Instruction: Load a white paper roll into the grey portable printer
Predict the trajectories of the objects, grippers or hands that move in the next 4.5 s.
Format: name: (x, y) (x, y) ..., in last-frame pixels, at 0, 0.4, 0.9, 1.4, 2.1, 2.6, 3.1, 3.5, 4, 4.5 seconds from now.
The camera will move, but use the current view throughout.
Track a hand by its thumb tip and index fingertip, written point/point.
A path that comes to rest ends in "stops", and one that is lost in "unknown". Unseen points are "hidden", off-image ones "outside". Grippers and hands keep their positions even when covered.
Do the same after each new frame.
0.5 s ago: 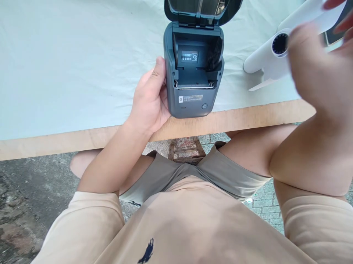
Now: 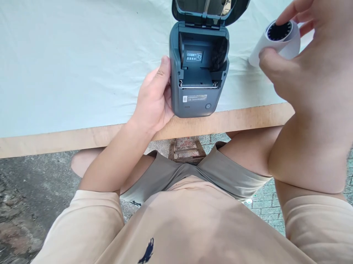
grey portable printer: (199, 70) (195, 71) (187, 77) (195, 73) (196, 70) (191, 67) (199, 73) stops
white paper roll with wide ribbed core: (276, 43) (245, 49) (197, 58) (201, 63) (196, 72) (190, 69) (200, 78) (199, 100) stops
left hand: (166, 54)/(195, 53) (167, 54)/(192, 58) (168, 55)/(191, 61) (167, 54)/(194, 58) (165, 53)/(193, 59) (186, 77)/(185, 57) (199, 100)/(192, 64) (199, 100)/(192, 64) (187, 64)/(195, 56) (168, 57)/(195, 57)

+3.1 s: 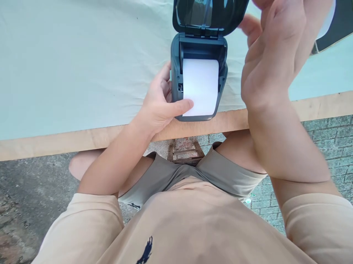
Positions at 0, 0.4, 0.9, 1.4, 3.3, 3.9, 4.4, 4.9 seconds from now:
grey portable printer: (199, 75) (197, 72) (198, 73) (198, 73) (197, 72) (192, 72) (195, 74) (196, 72)
white paper roll with wide ribbed core: (200, 79) (199, 100) (199, 101) (200, 101) (200, 73) (199, 75) (234, 49) (273, 22)
left hand: (199, 101)/(191, 66) (199, 100)/(192, 67) (187, 67)/(194, 59) (169, 60)/(194, 59) (168, 62)/(187, 67) (167, 63)/(187, 65) (167, 61)/(187, 66) (167, 59)/(189, 61)

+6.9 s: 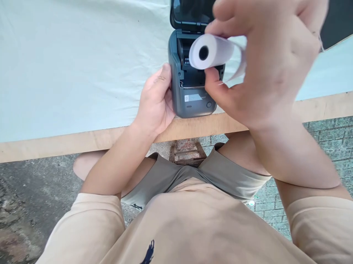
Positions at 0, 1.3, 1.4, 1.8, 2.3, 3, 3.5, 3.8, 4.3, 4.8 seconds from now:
grey portable printer: (195, 75) (194, 72) (194, 72) (195, 72) (202, 71) (197, 73) (197, 75) stops
white paper roll with narrow core: (216, 53) (198, 77) (198, 77) (199, 77) (204, 91) (201, 103) (200, 105) stops
left hand: (167, 60)/(189, 65) (198, 93)/(185, 53) (197, 92)/(185, 54) (198, 93)/(186, 54) (200, 101)/(189, 51) (194, 82)/(186, 59) (190, 82)/(189, 68) (190, 84)/(192, 64) (172, 59)/(202, 60) (167, 61)/(186, 68)
right hand: (204, 58)/(204, 23) (196, 113)/(201, 93) (199, 112)/(203, 89) (227, 74)/(222, 58) unknown

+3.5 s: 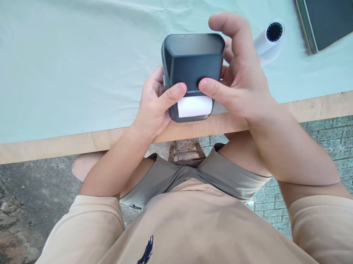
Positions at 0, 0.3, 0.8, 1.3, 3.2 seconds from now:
white paper roll with narrow core: (195, 106) (194, 110) (194, 109) (194, 107) (199, 80)
left hand: (186, 84)/(185, 70) (185, 86)/(188, 66) (168, 61)/(198, 62) (163, 63)/(182, 70) (168, 64)/(185, 69)
right hand: (199, 89)/(204, 29) (190, 95)/(200, 24) (194, 120)/(191, 34) (200, 101)/(193, 51) (197, 72)/(196, 70)

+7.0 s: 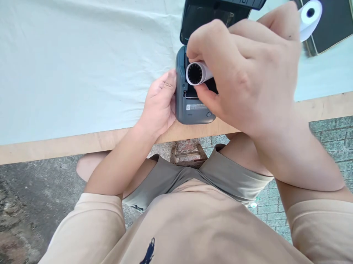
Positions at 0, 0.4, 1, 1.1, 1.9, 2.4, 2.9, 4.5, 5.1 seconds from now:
grey portable printer: (194, 88) (197, 85) (189, 92) (189, 92) (200, 83) stops
white paper roll with wide ribbed core: (200, 73) (220, 61) (192, 77) (191, 76) (206, 79) (208, 79) (202, 85) stops
left hand: (175, 68)/(189, 75) (174, 69)/(189, 75) (179, 73)/(188, 77) (177, 70)/(186, 79) (174, 65)/(194, 72) (173, 65)/(190, 72) (170, 64)/(189, 77) (199, 98)/(190, 73) (199, 100)/(191, 71)
right hand: (216, 67)/(191, 54) (231, 47)/outside (219, 61)/(174, 45) (215, 66)/(176, 48) (233, 84)/(215, 68) (220, 79)/(212, 69) (214, 108)/(213, 104) unknown

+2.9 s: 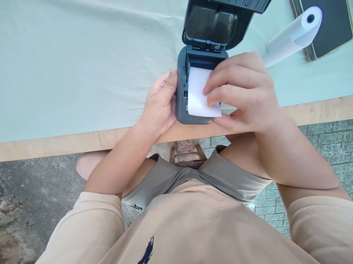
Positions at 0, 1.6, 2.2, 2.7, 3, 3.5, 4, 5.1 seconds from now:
white paper roll with wide ribbed core: (204, 87) (204, 85) (203, 87) (204, 104) (203, 106) (202, 111) (201, 111) (200, 107)
left hand: (172, 64)/(190, 78) (200, 99)/(192, 74) (200, 101)/(193, 72) (201, 100)/(194, 74) (201, 102)/(194, 73) (195, 90)/(195, 75) (194, 87)/(195, 76) (179, 77)/(191, 72)

